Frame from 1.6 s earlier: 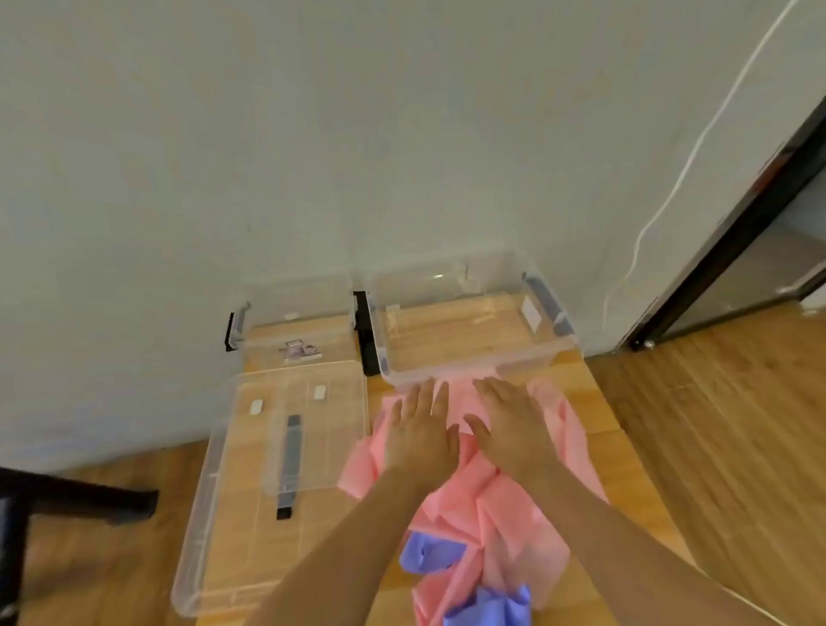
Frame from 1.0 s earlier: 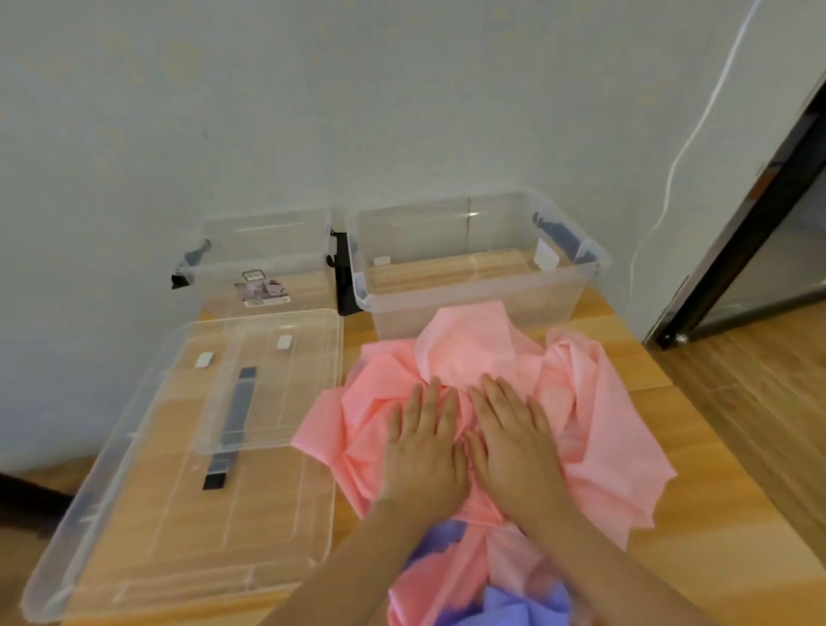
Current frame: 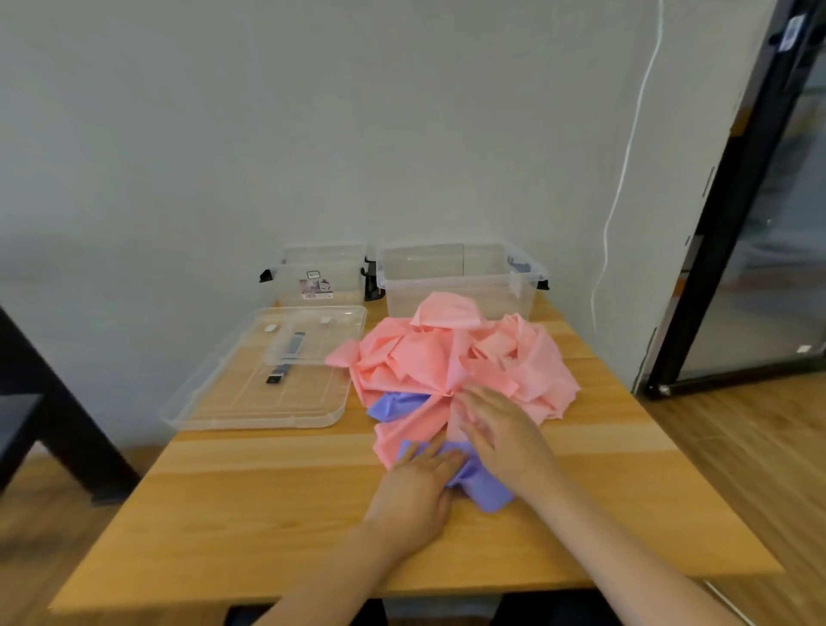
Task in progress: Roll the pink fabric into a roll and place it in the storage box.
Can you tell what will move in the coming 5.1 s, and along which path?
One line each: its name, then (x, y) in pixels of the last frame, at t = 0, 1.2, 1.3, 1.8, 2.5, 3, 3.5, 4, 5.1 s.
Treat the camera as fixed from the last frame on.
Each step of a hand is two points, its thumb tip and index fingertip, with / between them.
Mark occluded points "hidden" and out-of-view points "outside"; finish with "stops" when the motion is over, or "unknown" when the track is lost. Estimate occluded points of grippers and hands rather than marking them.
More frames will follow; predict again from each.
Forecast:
pale pink fabric strip: hidden hidden hidden (503, 440) (502, 444) (500, 441) (535, 490) stops
purple fabric band: (471, 475) (251, 468) (201, 485) stops
purple fabric band: (395, 405) (395, 405) (395, 405) (420, 402) (324, 386) (260, 450) (266, 463) stops
purple fabric band: hidden hidden hidden hidden hidden hidden (486, 358) (486, 358) (499, 379)
left hand: (446, 482)/(466, 450) (302, 440)/(297, 415) (329, 423)/(330, 388) (412, 407)/(406, 373) (281, 354)/(305, 336) (327, 452)/(300, 443) (472, 393)/(475, 394) (496, 443)/(482, 438) (513, 414)/(496, 435)
right hand: (462, 418)/(454, 388) (448, 425)/(453, 427) (430, 409)/(430, 389) (486, 310)/(476, 305) (473, 346)/(466, 340) (464, 361)/(453, 349) (508, 317)/(492, 310) (498, 364)/(482, 340) (530, 392)/(517, 359)

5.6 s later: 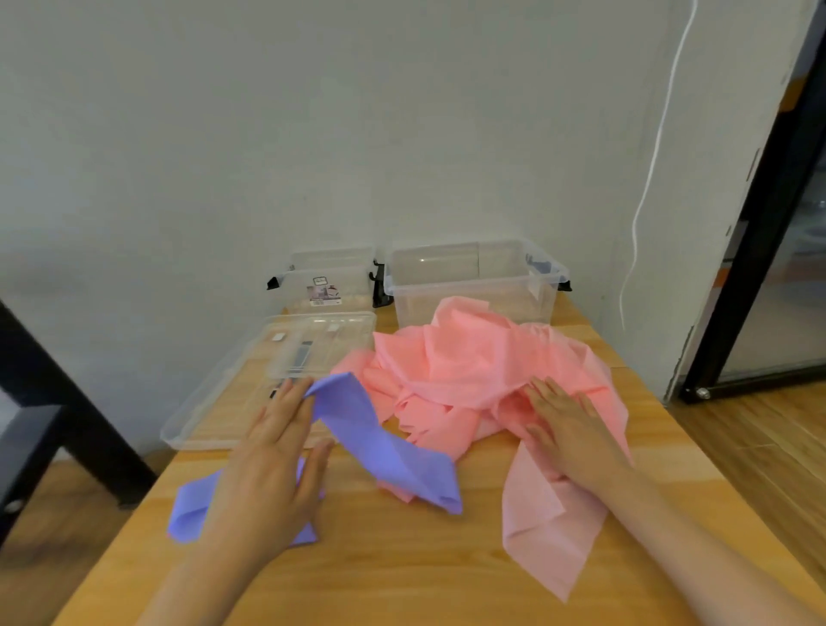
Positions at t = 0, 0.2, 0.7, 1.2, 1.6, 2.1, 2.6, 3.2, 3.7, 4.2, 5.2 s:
bunch of pink fabric: (480, 377) (478, 382) (468, 381) (487, 375) (474, 379) (477, 377) (473, 374) (474, 391) (485, 402) (493, 401) (493, 401)
purple fabric band: (385, 445) (289, 496) (265, 457) (261, 450) stops
purple fabric band: hidden hidden hidden hidden hidden hidden hidden (397, 332) (393, 341) (395, 343) (273, 301)
left hand: (323, 433)/(312, 395) (277, 471)/(249, 450) (330, 499)/(330, 451) (493, 364)/(501, 334) (499, 379)/(503, 339) (464, 369)/(469, 325) (433, 357)/(448, 352) (501, 463)/(505, 456) (388, 338)/(382, 319) (405, 340)/(399, 336) (259, 300)/(265, 259)
right hand: (526, 419)/(523, 380) (529, 384)/(526, 357) (511, 360)/(514, 317) (584, 289)/(564, 278) (508, 388)/(501, 348) (503, 398)/(481, 351) (564, 433)/(575, 433) (509, 365)/(529, 309) (477, 376)/(479, 328) (446, 416)/(454, 367) (452, 397)/(455, 367)

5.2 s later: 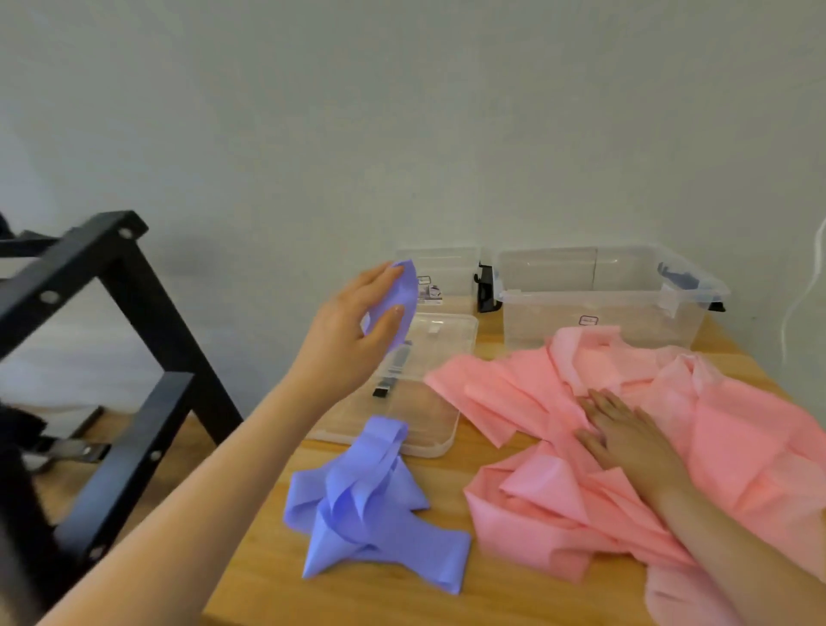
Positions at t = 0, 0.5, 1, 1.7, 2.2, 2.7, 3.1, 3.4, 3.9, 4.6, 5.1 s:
pale pink fabric strip: (690, 596) (690, 596) (690, 596) (574, 356) (594, 304) (617, 251) (606, 235) (595, 231) (591, 223) (583, 240) (572, 241)
purple fabric band: (395, 303) (353, 438) (346, 428) (346, 428) (346, 428) hidden hidden hidden hidden hidden hidden
left hand: (394, 305)/(400, 262) (396, 509)/(414, 482) (426, 532)/(438, 513) (570, 313)/(575, 319) (539, 243)/(549, 257) (605, 182)/(615, 170) (580, 146)/(587, 78) (616, 124)/(599, 92) (582, 186)/(588, 112) (596, 163)/(600, 125) (557, 208)/(563, 120)
right hand: (573, 425)/(575, 390) (637, 410)/(626, 385) (780, 461)/(769, 430) (598, 370)/(610, 329) (636, 236)/(640, 246) (659, 145)/(671, 127) (690, 107)/(634, 176) (624, 159)/(636, 194) (621, 165)/(635, 174) (614, 199)/(615, 212) (620, 184)/(610, 179)

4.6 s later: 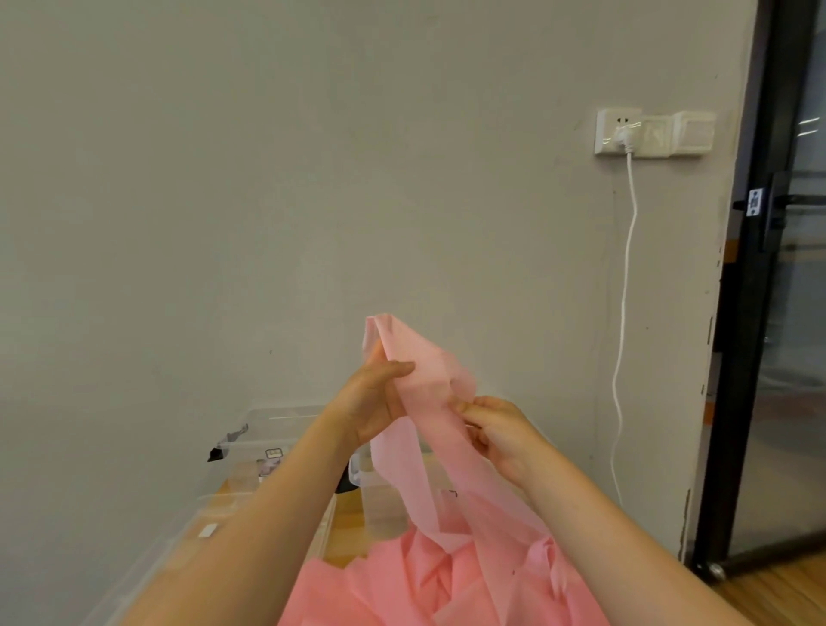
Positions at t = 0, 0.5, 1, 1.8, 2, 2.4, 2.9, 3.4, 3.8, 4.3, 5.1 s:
pale pink fabric strip: (435, 407) (422, 408) (419, 385) (458, 315) (438, 395) (434, 463) (478, 445) (486, 379) (465, 443) (463, 454) (455, 499)
left hand: (417, 371)/(421, 330) (392, 403)/(390, 323) (374, 372)/(380, 345) (400, 241)/(421, 248) (425, 329)/(429, 321) (408, 397)/(414, 384) (483, 454)/(469, 436) (451, 286)/(461, 269) (407, 345)/(420, 340) (436, 402)/(446, 387) (409, 426)/(392, 382)
right hand: (440, 399)/(445, 407) (443, 386)/(434, 380) (437, 325)/(434, 305) (468, 216)/(487, 194) (490, 322)/(451, 346) (458, 412)/(455, 407) (472, 381)/(457, 346) (502, 268)/(452, 290) (478, 363)/(464, 356) (473, 345)/(464, 336) (482, 427)/(474, 415)

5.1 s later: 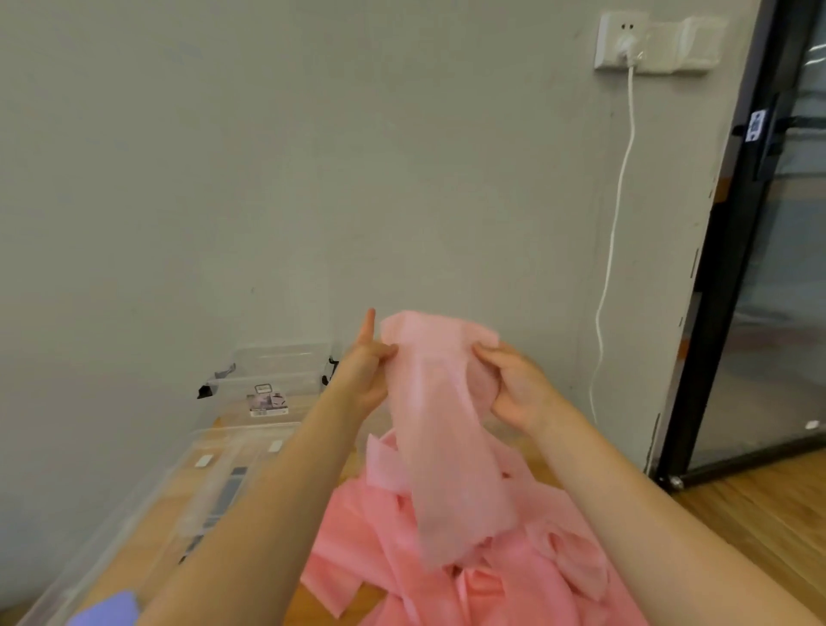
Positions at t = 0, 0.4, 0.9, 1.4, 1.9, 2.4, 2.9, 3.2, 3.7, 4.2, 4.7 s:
pale pink fabric strip: (441, 419) (460, 480) (463, 479) (461, 491) (506, 527) outside outside outside outside outside outside
bunch of pink fabric: (471, 561) (471, 561) (473, 593) (464, 604) (447, 537) stops
left hand: (396, 353)/(377, 312) (462, 538)/(440, 480) outside/(494, 562) (471, 613)/(439, 528) (469, 531)/(427, 480) (411, 617)/(411, 564) (463, 565)/(463, 518) outside/(490, 608) outside outside outside
right hand: (468, 352)/(460, 340) (484, 493)/(484, 471) (501, 490)/(491, 445) (501, 544)/(488, 482) (530, 506)/(515, 449) (579, 581)/(569, 574) (479, 546)/(481, 504) outside/(522, 590) outside outside outside

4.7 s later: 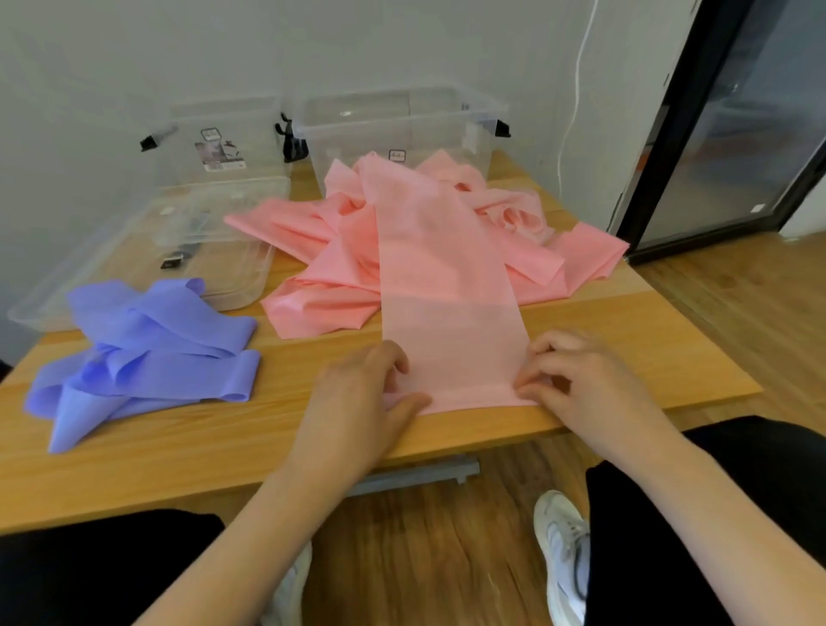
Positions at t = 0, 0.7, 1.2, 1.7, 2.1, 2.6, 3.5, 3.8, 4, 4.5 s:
pale pink fabric strip: (441, 297) (442, 290) (438, 283) (441, 284) (440, 284) (437, 281) (424, 293) (417, 300) (415, 298) (418, 310)
left hand: (430, 383)/(414, 372) (417, 379)/(413, 375) (408, 355)/(406, 366) (408, 383)/(408, 373) (385, 369)/(392, 366) (414, 376)/(410, 374) (393, 376)/(399, 373) (383, 379)/(388, 383) (393, 410)/(386, 393) (396, 397)/(397, 392)
right hand: (512, 389)/(512, 396) (515, 377)/(518, 375) (516, 354)/(514, 365) (515, 370)/(512, 361) (521, 357)/(523, 357) (520, 360)/(515, 364) (506, 364)/(507, 367) (484, 390)/(483, 382) (487, 374)/(479, 378) (496, 381)/(498, 386)

